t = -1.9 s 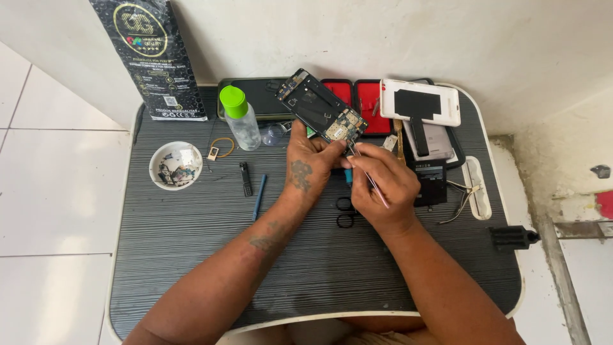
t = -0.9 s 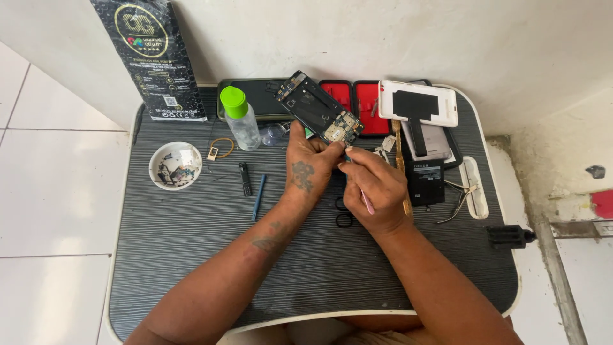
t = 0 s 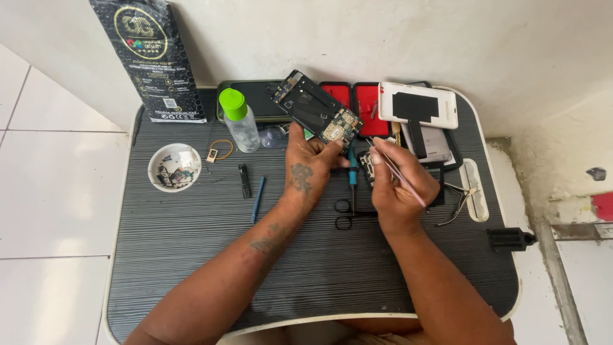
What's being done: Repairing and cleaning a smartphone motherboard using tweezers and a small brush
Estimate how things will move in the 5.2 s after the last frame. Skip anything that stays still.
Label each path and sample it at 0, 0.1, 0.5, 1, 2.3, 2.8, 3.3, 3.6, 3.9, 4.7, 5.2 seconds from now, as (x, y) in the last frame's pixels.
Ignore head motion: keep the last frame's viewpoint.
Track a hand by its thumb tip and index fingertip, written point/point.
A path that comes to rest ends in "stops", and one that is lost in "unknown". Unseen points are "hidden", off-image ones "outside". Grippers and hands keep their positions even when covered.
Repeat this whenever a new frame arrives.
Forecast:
pink tweezers: (397, 173) (410, 165) (417, 152) (393, 153) (395, 156) (392, 157) (393, 158) (392, 157) (392, 157) (397, 155) (398, 152)
right hand: (380, 155)/(379, 145) (384, 153)/(397, 133) (395, 148)/(408, 116) (378, 166)/(375, 142) (383, 154)/(385, 147) (380, 159)/(383, 158) (381, 157)/(383, 156) (380, 157)/(381, 155) (381, 156)/(382, 153) (386, 154)/(388, 149) (393, 150)/(396, 139)

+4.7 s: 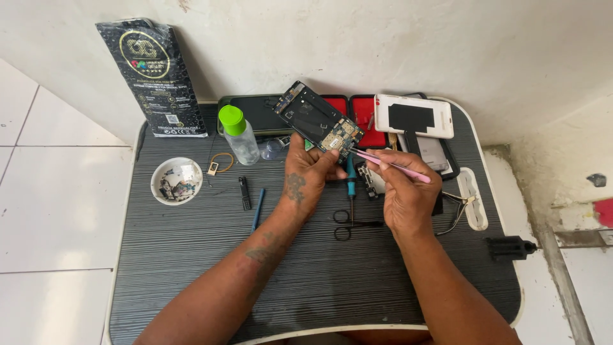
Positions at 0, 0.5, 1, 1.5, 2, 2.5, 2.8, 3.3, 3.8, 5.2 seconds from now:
left hand: (335, 151)/(318, 131) (330, 151)/(321, 133) (328, 148)/(325, 129) (329, 150)/(326, 132) (331, 149)/(325, 132) (338, 154)/(324, 135) (344, 158)/(332, 139) (321, 145)/(325, 140) (329, 150)/(330, 144) (328, 148)/(331, 149)
right hand: (381, 164)/(383, 160) (388, 160)/(391, 149) (390, 158)/(392, 143) (389, 157)/(391, 145) (387, 158)/(390, 148) (390, 155)/(393, 146) (392, 155)/(396, 146) (396, 156)/(401, 145) stops

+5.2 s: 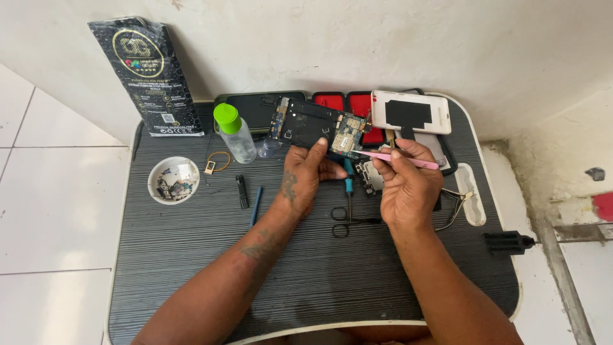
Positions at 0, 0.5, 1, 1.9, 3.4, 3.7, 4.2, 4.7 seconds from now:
pink tweezers: (397, 159) (397, 159) (404, 156) (365, 175) (364, 184) stops
left hand: (325, 145)/(328, 147) (323, 142)/(328, 151) (323, 141)/(325, 157) (326, 145)/(331, 149) (327, 143)/(330, 157) (326, 143)/(331, 153) (326, 141)/(335, 155) (325, 142)/(334, 158)
right hand: (393, 153)/(400, 141) (397, 155)/(403, 141) (404, 152)/(409, 139) (363, 181)/(357, 145) (356, 159)/(360, 143) (359, 156)/(364, 139) (361, 153)/(360, 145) (366, 150)/(365, 143)

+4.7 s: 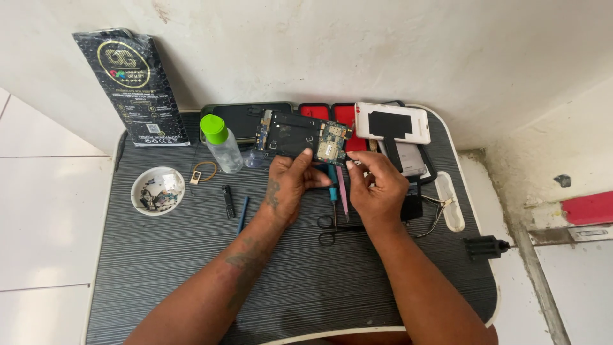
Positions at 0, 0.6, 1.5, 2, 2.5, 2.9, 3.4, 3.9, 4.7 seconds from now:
phone motherboard: (333, 144) (341, 159) (345, 159) (348, 160) (360, 160) (358, 177) (316, 231) (308, 232) (310, 238)
left hand: (311, 152)/(321, 168) (316, 160)/(313, 164) (321, 168)/(321, 159) (319, 166)/(321, 161) (319, 167)/(322, 163) (319, 164)/(321, 161) (292, 141)/(317, 158) (287, 144)/(321, 153) (273, 140)/(321, 153)
right hand: (351, 160)/(350, 153) (352, 167)/(358, 138) (360, 158)/(366, 156) (366, 158)/(371, 156) (380, 154)/(383, 153) (373, 167)/(377, 160) (316, 223)/(312, 216) (311, 219)/(306, 211) (372, 163)/(376, 145)

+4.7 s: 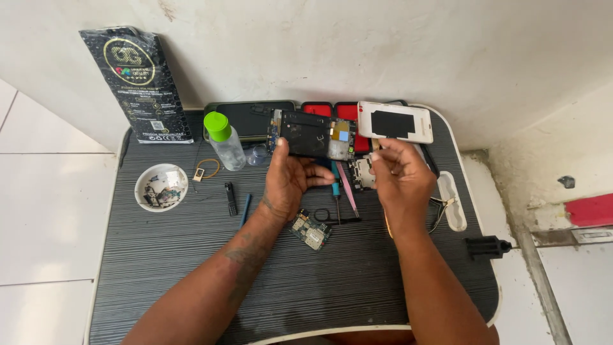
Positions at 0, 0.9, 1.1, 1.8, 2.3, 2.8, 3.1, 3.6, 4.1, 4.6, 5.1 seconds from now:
black phone frame: (312, 135) (342, 146) (343, 142) (372, 173) (384, 180) (382, 183) (378, 195) (378, 202) (367, 215) (359, 217) (356, 224)
pink tweezers: (348, 189) (348, 189) (348, 189) (348, 189) (353, 184) (348, 175) (343, 173) (346, 170) stops
teal screwdriver: (336, 188) (336, 188) (336, 188) (346, 185) (338, 160) (332, 156) (326, 151) (327, 150) (321, 146) stops
left hand: (276, 137)/(323, 151) (290, 144)/(334, 155) (299, 146)/(332, 154) (330, 166)/(343, 156) (353, 208)/(357, 193) (341, 202)/(342, 190) (330, 187)/(334, 183) (332, 197)/(336, 180) (322, 184)/(328, 176) stops
right hand: (374, 161)/(379, 143) (388, 155)/(398, 133) (383, 160)/(404, 132) (391, 158)/(402, 129) (395, 163)/(395, 129) (396, 165)/(393, 131) (381, 175)/(371, 141) (383, 184)/(368, 151) (373, 190)/(355, 160) (371, 189)/(355, 164) (382, 184)/(365, 175)

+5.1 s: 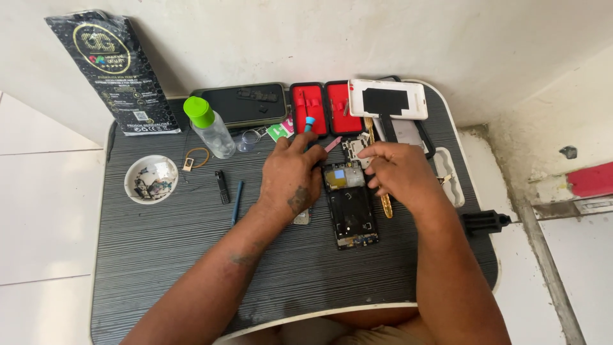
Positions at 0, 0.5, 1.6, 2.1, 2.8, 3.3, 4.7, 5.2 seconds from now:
pink tweezers: (330, 147) (326, 151) (334, 145) (336, 145) hidden hidden (360, 188) hidden
orange toothbrush: (378, 170) (378, 170) (369, 127) (369, 125) (376, 165) (407, 201) (392, 196) (385, 195)
clear bottle with green cap: (210, 128) (210, 128) (210, 128) (210, 128) (210, 128) (210, 128) (343, 153) (335, 150)
teal screwdriver: (307, 127) (308, 125) (305, 133) (307, 135) (301, 136) (399, 184) (399, 184) hidden
left hand: (315, 168)/(321, 160) (323, 164)/(323, 154) (339, 169)/(338, 161) (341, 169)/(340, 162) (347, 170)/(343, 164) (389, 190)/(379, 181) (335, 172)/(352, 141) (332, 162)/(353, 143)
right hand: (375, 163)/(358, 155) (385, 155)/(379, 144) (372, 162)/(361, 154) (369, 159)/(359, 135) (388, 190)/(374, 144) (403, 194)/(412, 152) (391, 193)/(393, 162) (384, 188)/(387, 154)

